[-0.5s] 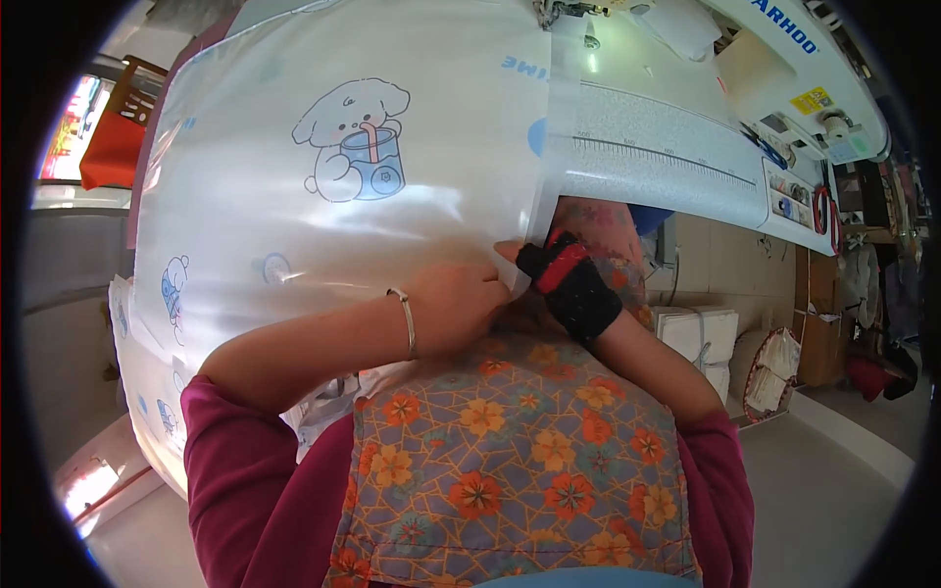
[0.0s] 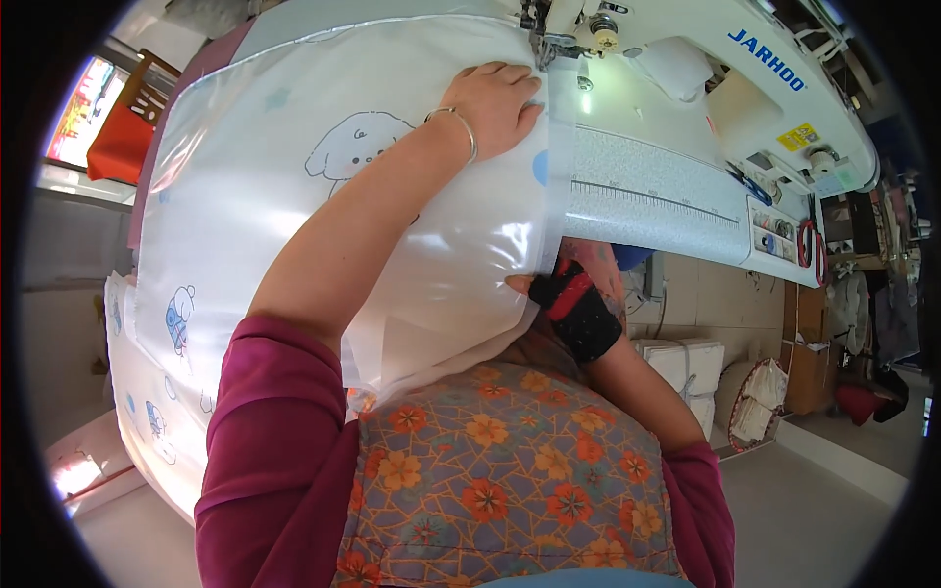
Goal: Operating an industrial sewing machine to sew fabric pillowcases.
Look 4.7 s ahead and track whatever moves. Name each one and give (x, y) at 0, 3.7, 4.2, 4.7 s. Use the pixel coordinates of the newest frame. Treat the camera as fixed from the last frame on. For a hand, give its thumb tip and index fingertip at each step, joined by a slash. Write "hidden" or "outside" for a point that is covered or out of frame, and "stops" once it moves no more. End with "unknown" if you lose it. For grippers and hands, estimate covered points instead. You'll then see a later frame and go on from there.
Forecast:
translucent white pillowcase with cartoon puppy print: (353, 206) (345, 124) (355, 146) (355, 152)
red-handled scissors: (810, 247) (783, 205) (799, 218) (799, 218)
right hand: (510, 274)/(513, 241) (790, 195)/(796, 195) (648, 258)/(636, 235) (542, 221)/(534, 220)

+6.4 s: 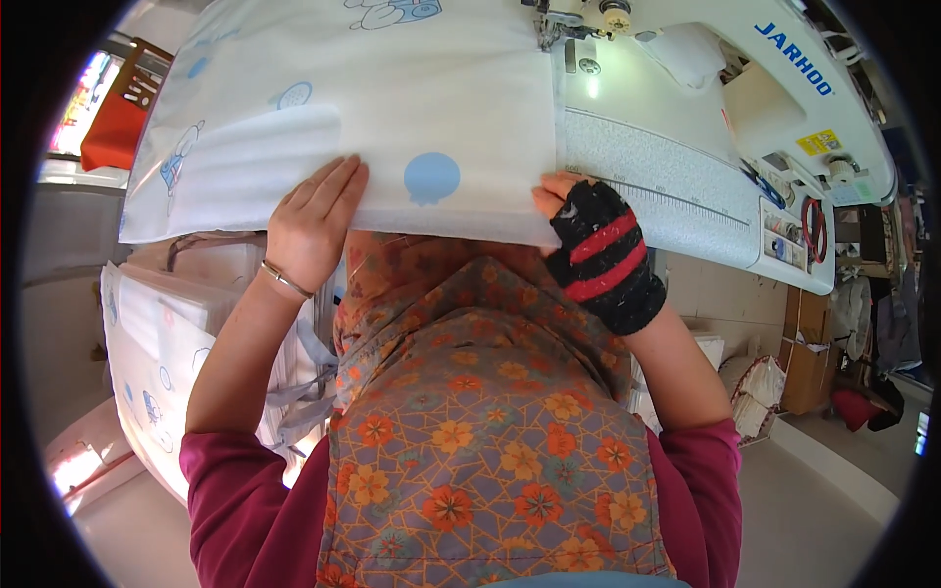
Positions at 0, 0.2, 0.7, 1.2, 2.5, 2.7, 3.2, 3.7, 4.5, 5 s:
translucent white pillowcase with cartoon puppy print: (360, 118) (361, 108) (370, 67) (363, 36) (330, 184) (329, 181) (330, 186) (342, 211) (357, 220) (360, 204)
left hand: (338, 200)/(360, 166) (338, 192)/(361, 158) (340, 118)/(369, 92) (356, 77)/(379, 52) (467, 103)/(448, 101) (512, 64)/(519, 38) (509, 82)/(517, 41) (538, 95)/(536, 59) (526, 106)/(535, 77) (519, 105)/(536, 90)
right hand: (554, 233)/(542, 198) (529, 248)/(543, 190) (526, 183)/(539, 124) (524, 131)/(538, 75) (450, 237)/(430, 226) (396, 240)/(389, 247) (398, 261)/(389, 257) (487, 296)/(480, 260) (493, 302)/(487, 272) (499, 289)/(493, 269)

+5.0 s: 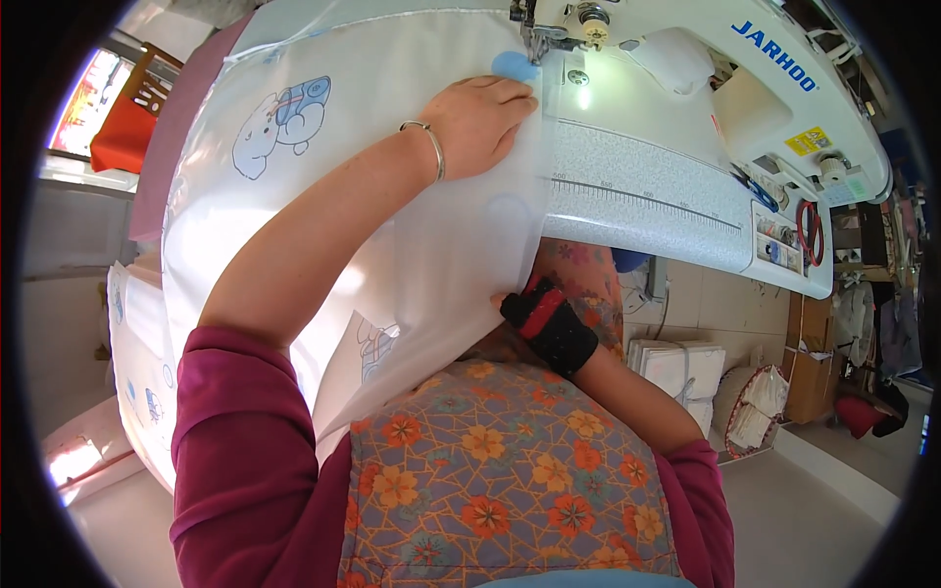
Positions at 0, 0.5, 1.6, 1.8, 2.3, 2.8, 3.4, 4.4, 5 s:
translucent white pillowcase with cartoon puppy print: (360, 213) (369, 180) (378, 176) (460, 226) (508, 219) (498, 244) (531, 248) (527, 214) (496, 175)
left hand: (511, 118)/(527, 103) (501, 90)/(520, 78) (520, 84)/(521, 69) (511, 105)/(509, 88) (533, 125)/(533, 80) (533, 123)/(519, 74) (529, 118)/(524, 75) (516, 91)/(502, 55) (445, 68)/(463, 36)
right hand: (493, 297)/(488, 277) (491, 293)/(481, 273) (605, 255)/(604, 227) (712, 182)/(703, 154) (725, 128)/(713, 104) (584, 166)/(551, 133) (573, 160)/(549, 130) (578, 121)/(546, 93) (558, 116)/(537, 90)

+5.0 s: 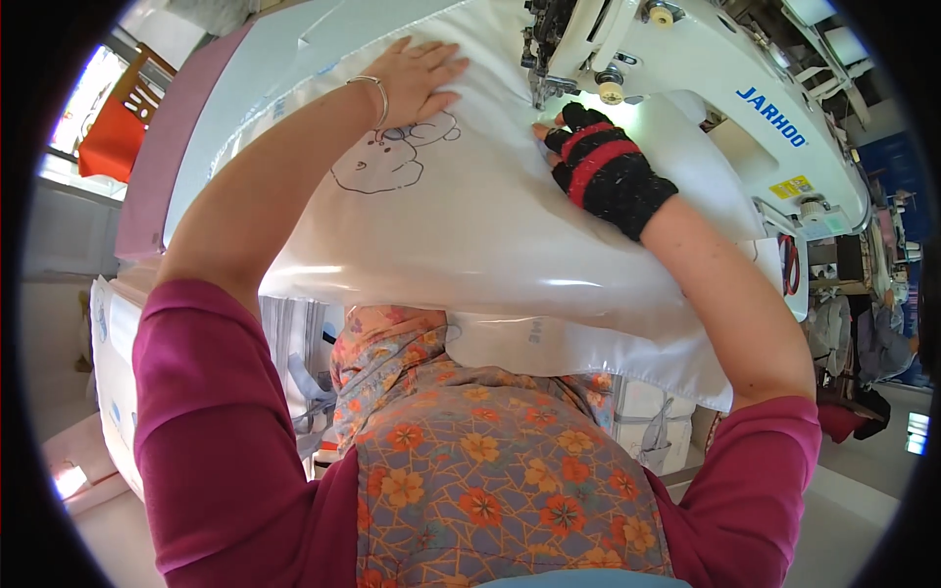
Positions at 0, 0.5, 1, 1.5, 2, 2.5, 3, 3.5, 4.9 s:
translucent white pillowcase with cartoon puppy print: (493, 213) (450, 201) (427, 218) (433, 208) (440, 206) (460, 220) (447, 198) (461, 179) (431, 206)
left hand: (448, 102)/(468, 69) (318, 303)/(320, 282) (172, 158)/(193, 169) (344, 146)/(320, 95) (391, 182)/(358, 135) (362, 173)/(338, 125) (360, 129)/(350, 86) (253, 187)/(237, 160) (233, 231)/(215, 197)
right hand: (556, 157)/(537, 130) (565, 149)/(551, 126) (571, 135)/(560, 119) (561, 148)/(549, 118) (570, 161)/(556, 131) (554, 175)/(541, 144) (544, 176)/(534, 143) (526, 165)/(517, 137) (620, 335)/(611, 309)

